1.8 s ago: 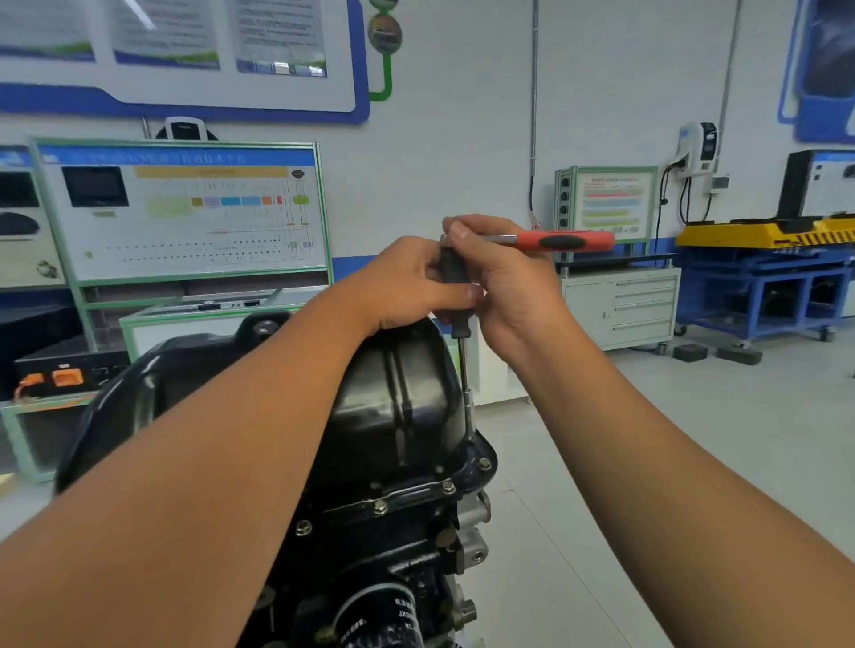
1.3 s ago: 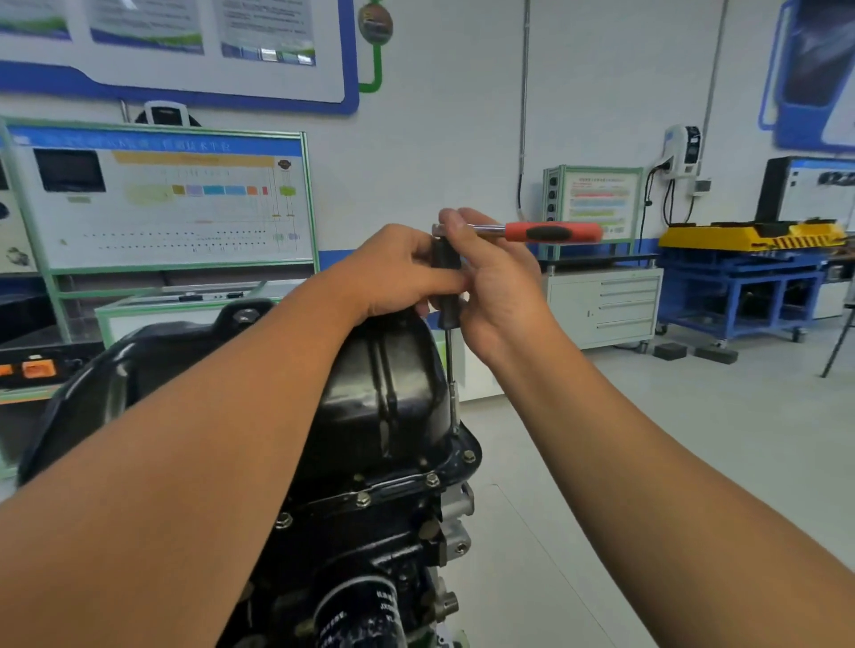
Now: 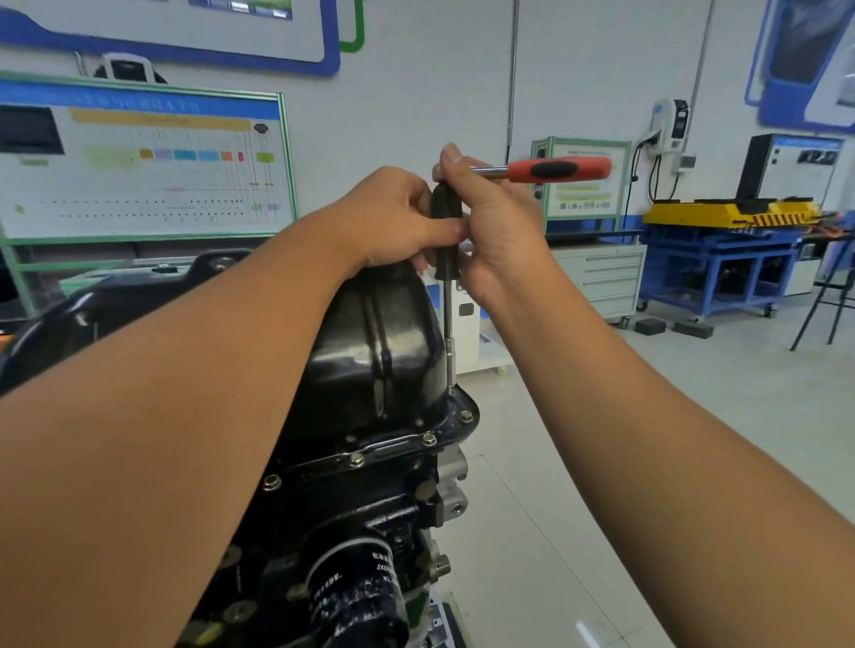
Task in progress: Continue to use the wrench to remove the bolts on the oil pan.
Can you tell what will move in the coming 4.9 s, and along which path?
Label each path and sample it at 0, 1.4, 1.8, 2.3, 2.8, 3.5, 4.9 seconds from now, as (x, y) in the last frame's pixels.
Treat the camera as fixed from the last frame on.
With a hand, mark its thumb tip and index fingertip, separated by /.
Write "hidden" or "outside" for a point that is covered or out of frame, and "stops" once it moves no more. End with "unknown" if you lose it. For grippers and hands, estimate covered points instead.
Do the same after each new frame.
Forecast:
red-handled ratchet wrench: (521, 171) (512, 167) (503, 167) (505, 174) (513, 169) stops
left hand: (464, 230)/(435, 235) (455, 212)/(452, 200) (449, 216)/(443, 214) (452, 207)/(442, 225) (455, 216)/(441, 218) (447, 214)/(444, 212) (460, 205)/(442, 227)
right hand: (443, 158)/(442, 179) (421, 168)/(439, 168) (425, 167)/(432, 167) (440, 157)/(426, 173) (437, 173)/(446, 169) stops

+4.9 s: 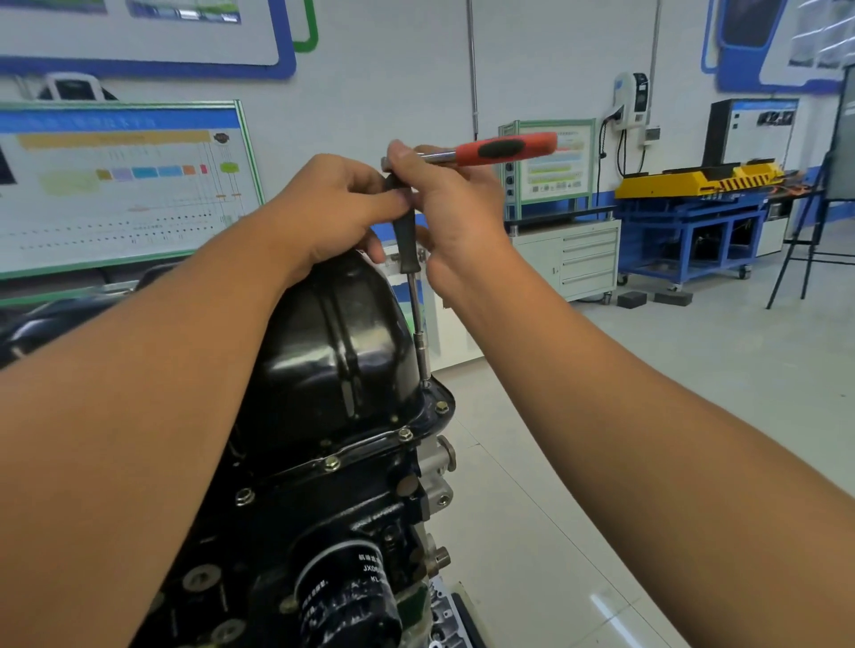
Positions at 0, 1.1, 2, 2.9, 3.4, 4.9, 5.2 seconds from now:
red-handled ratchet wrench: (468, 154) (469, 157) (470, 147) (470, 153) (485, 162) (472, 162) (463, 79)
left hand: (414, 196)/(398, 220) (405, 208)/(400, 200) (399, 209)/(400, 213) (402, 214)/(397, 214) (407, 214)/(401, 205) (410, 205)/(412, 188) (399, 207)/(399, 197)
right hand: (390, 161)/(401, 169) (386, 164)/(402, 168) (384, 171)/(391, 163) (384, 171)/(390, 163) (394, 167)/(401, 159) (423, 179)/(393, 156) (431, 97)/(398, 72)

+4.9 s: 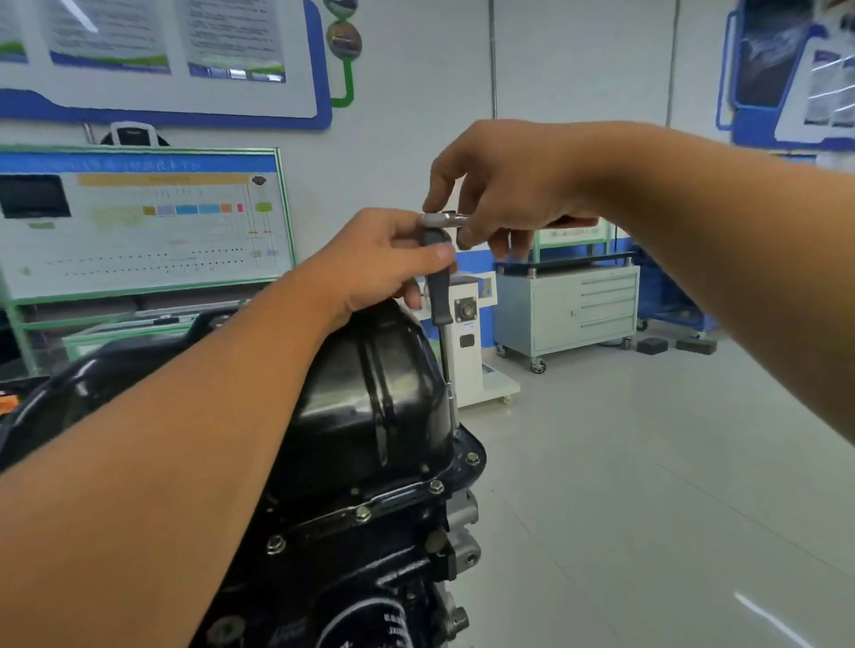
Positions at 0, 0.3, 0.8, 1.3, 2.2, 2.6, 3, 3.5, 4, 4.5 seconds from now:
red-handled ratchet wrench: (510, 220) (505, 147) (509, 453) (515, 531) (515, 481) (505, 485) (504, 489) (494, 491) (492, 499) (503, 495)
black-handled socket driver: (444, 327) (443, 329) (442, 331) (443, 329) (443, 328) (442, 328) (442, 329) (439, 329) (437, 328) (428, 319)
left hand: (448, 257)/(450, 241) (438, 258)/(437, 249) (432, 240)/(450, 239) (432, 259)/(459, 243) (452, 244)/(437, 241) (449, 242)/(434, 247) (449, 246)/(443, 244) (447, 248)/(444, 248) (434, 255)/(440, 248) (430, 237)/(421, 238)
right hand: (463, 235)/(435, 213) (473, 161)/(444, 139) (493, 400)/(488, 406) (496, 452)/(493, 424) (459, 411)/(454, 427) (456, 423)/(449, 436) (458, 434)/(457, 444) (455, 410)/(443, 425) (456, 423)/(442, 429) (446, 426)/(449, 438)

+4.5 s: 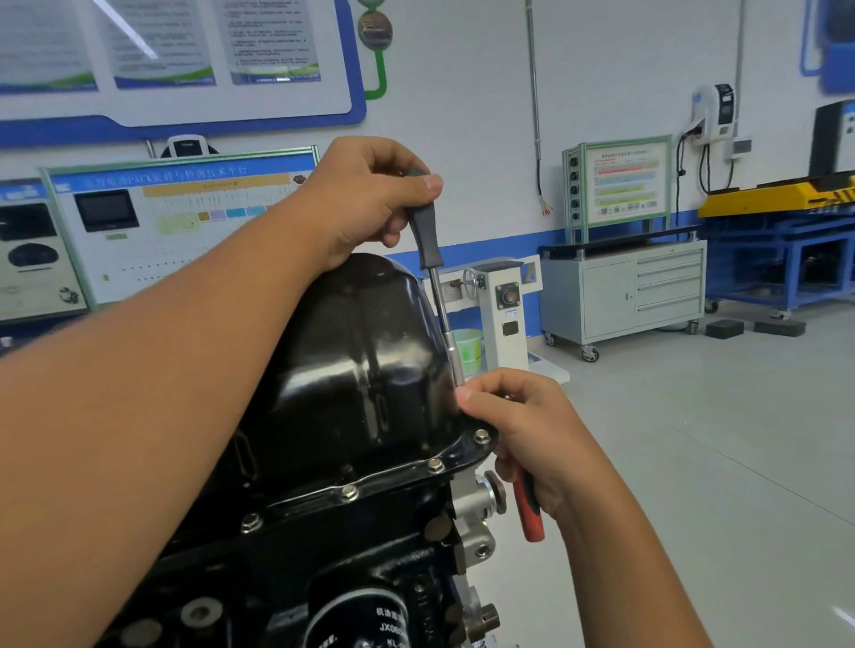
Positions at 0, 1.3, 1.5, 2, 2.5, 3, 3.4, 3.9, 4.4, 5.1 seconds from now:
red-handled ratchet wrench: (522, 477) (522, 463) (520, 467) (525, 479) (521, 477) (527, 474) (532, 474) (539, 460) (552, 478) (494, 123)
black-handled socket driver: (436, 282) (456, 309) (455, 310) (454, 308) (456, 312) (458, 307) (453, 310) (457, 312) (457, 309) (466, 309)
left hand: (432, 188)/(422, 190) (459, 208)/(456, 207) (459, 201)/(453, 204) (456, 199)/(451, 202) (456, 198)/(454, 203) (456, 195)/(451, 200) (457, 201)/(451, 204) (463, 189)/(428, 206) (446, 180)/(467, 196) (453, 204)/(474, 212)
right hand: (457, 399)/(460, 412) (500, 361)/(488, 387) (485, 365)/(478, 388) (465, 414)/(466, 418) (471, 383)/(466, 401) (492, 391)/(476, 376) (487, 385)/(479, 382) (455, 386)/(474, 393) (491, 364)/(483, 383) (415, 116)/(440, 134)

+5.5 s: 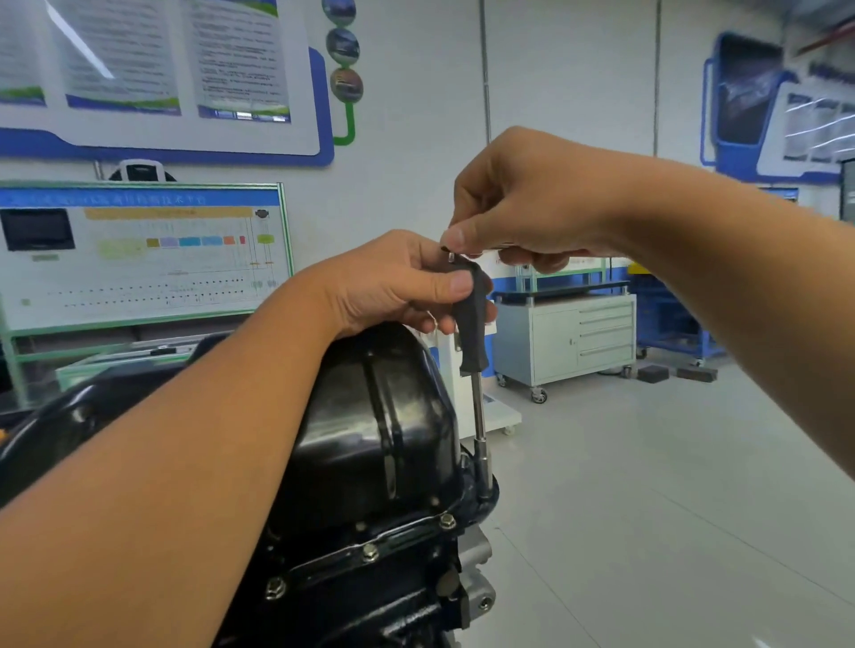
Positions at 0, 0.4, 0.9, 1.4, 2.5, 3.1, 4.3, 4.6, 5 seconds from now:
red-handled ratchet wrench: (521, 244) (530, 241) (533, 248) (526, 245) (554, 247) (528, 250) (518, 265) (543, 253) (564, 228)
left hand: (482, 282)/(490, 292) (475, 278)/(493, 283) (476, 281)/(493, 291) (483, 287)/(474, 294) (476, 281)/(492, 291) (476, 290)/(480, 288) (481, 302)/(487, 292) (480, 299)/(485, 284) (482, 301)/(494, 246)
right hand: (450, 237)/(475, 249) (461, 232)/(485, 244) (463, 239)/(489, 251) (449, 242)/(483, 243) (467, 251)/(492, 252) (445, 230)/(481, 242) (429, 226)/(464, 240) (526, 263)/(545, 254) (556, 177)/(563, 206)

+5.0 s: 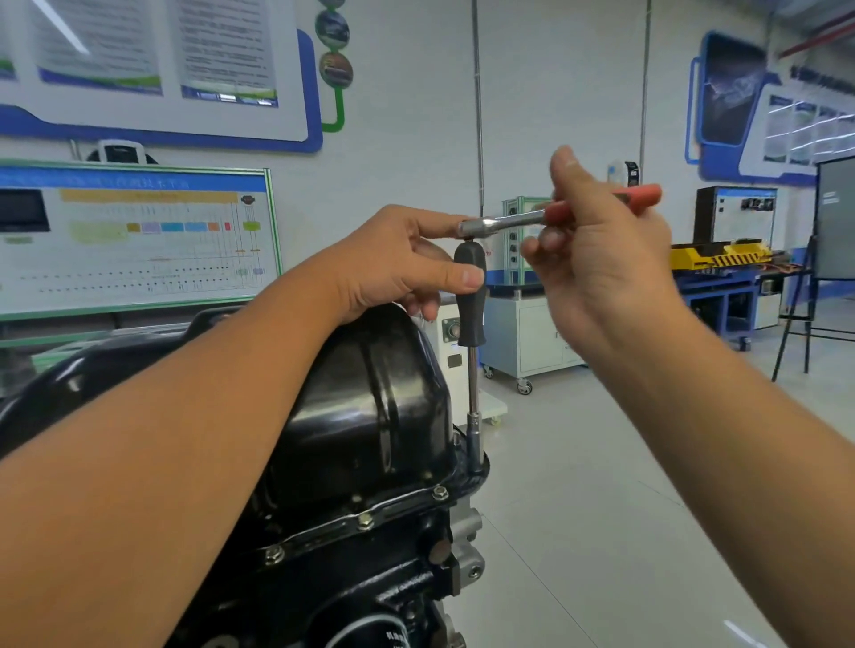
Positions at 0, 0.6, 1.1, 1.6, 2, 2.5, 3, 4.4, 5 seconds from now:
red-handled ratchet wrench: (558, 212) (547, 225) (503, 214) (462, 222) (474, 215) (461, 203) (522, 225) (477, 214) (523, 220)
left hand: (478, 283)/(489, 230) (469, 275)/(492, 228) (464, 288)/(472, 275) (461, 285)/(464, 286) (457, 284)/(457, 282) (457, 281)/(462, 280) (477, 287)/(478, 279) (463, 289)/(467, 284) (482, 283)/(476, 280)
right hand: (552, 161)/(558, 191) (502, 195)/(510, 215) (454, 195)/(456, 216) (442, 214)/(443, 224) (444, 208)/(435, 212) (415, 200)/(403, 229) (457, 189)/(424, 211) (435, 220)/(429, 207) (462, 201)/(454, 244)

